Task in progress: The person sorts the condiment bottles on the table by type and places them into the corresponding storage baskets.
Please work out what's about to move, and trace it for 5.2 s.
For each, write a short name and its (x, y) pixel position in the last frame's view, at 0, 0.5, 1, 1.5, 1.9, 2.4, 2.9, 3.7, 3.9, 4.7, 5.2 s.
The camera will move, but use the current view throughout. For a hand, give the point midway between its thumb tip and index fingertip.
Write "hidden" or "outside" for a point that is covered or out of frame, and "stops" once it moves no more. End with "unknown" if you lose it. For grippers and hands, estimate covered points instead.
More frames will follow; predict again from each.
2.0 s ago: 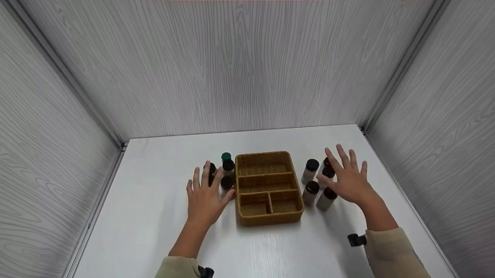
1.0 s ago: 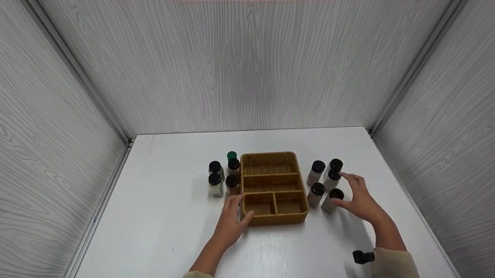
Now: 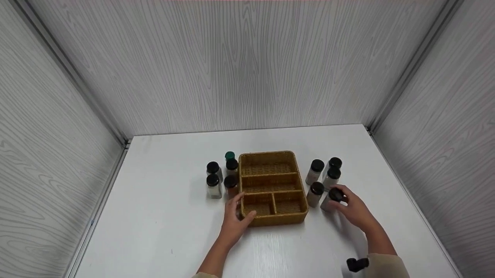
black-capped jar of grayish spice: (331, 200) (332, 200) (333, 200) (336, 198) (337, 191) (333, 183) (321, 174) (295, 176) stops
right hand: (326, 190) (327, 192) (327, 192) (331, 191) (329, 185) (326, 177) (315, 168) (290, 170) (287, 171) stops

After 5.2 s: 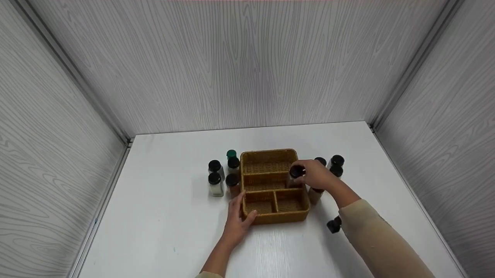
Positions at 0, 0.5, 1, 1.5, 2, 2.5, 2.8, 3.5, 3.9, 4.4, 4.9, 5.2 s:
right hand: (288, 171) (289, 172) (288, 173) (289, 170) (294, 167) (303, 169) (305, 173) (310, 181) stops

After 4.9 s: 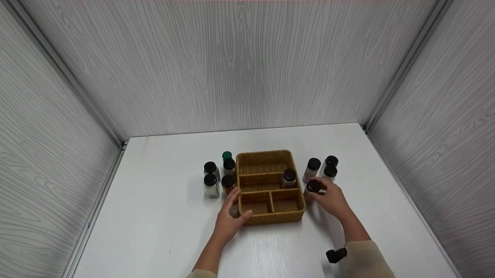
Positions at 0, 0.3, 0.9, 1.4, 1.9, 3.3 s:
black-capped jar of brown spice: (311, 192) (311, 192) (315, 186) (316, 179) (313, 171) (290, 156)
right hand: (307, 182) (307, 183) (312, 176) (312, 169) (310, 161) (288, 147)

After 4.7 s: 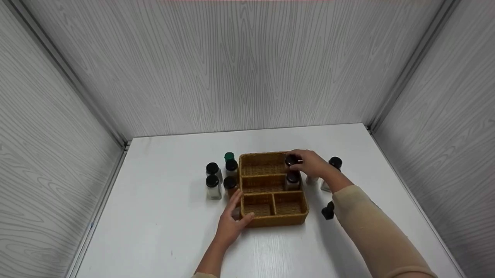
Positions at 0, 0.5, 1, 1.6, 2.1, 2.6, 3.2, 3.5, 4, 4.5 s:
right hand: (284, 156) (283, 159) (285, 159) (287, 158) (289, 157) (302, 153) (319, 153) (326, 154) (330, 159) (327, 166)

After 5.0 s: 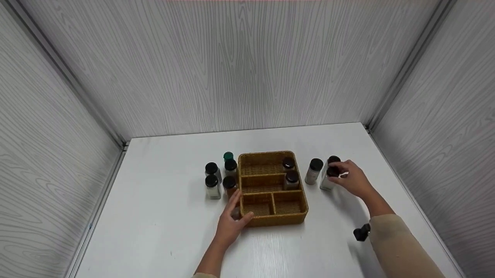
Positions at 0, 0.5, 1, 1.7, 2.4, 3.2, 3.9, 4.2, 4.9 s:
black-capped jar of white seasoning: (329, 178) (330, 178) (330, 180) (335, 180) (333, 179) (331, 176) (325, 171) (322, 168) (312, 165)
right hand: (325, 168) (326, 169) (326, 170) (329, 172) (328, 169) (325, 167) (320, 162) (318, 159) (307, 156)

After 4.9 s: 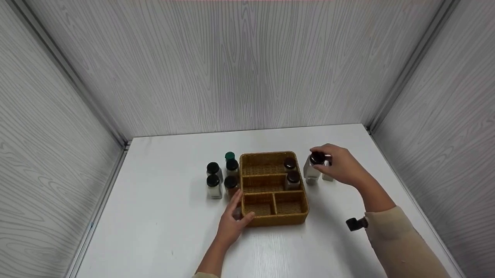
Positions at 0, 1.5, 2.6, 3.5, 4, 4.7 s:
black-capped jar of white seasoning: (313, 165) (286, 160) (278, 161) (279, 164) stops
right hand: (308, 156) (281, 151) (271, 152) (271, 157) (271, 159) (271, 162)

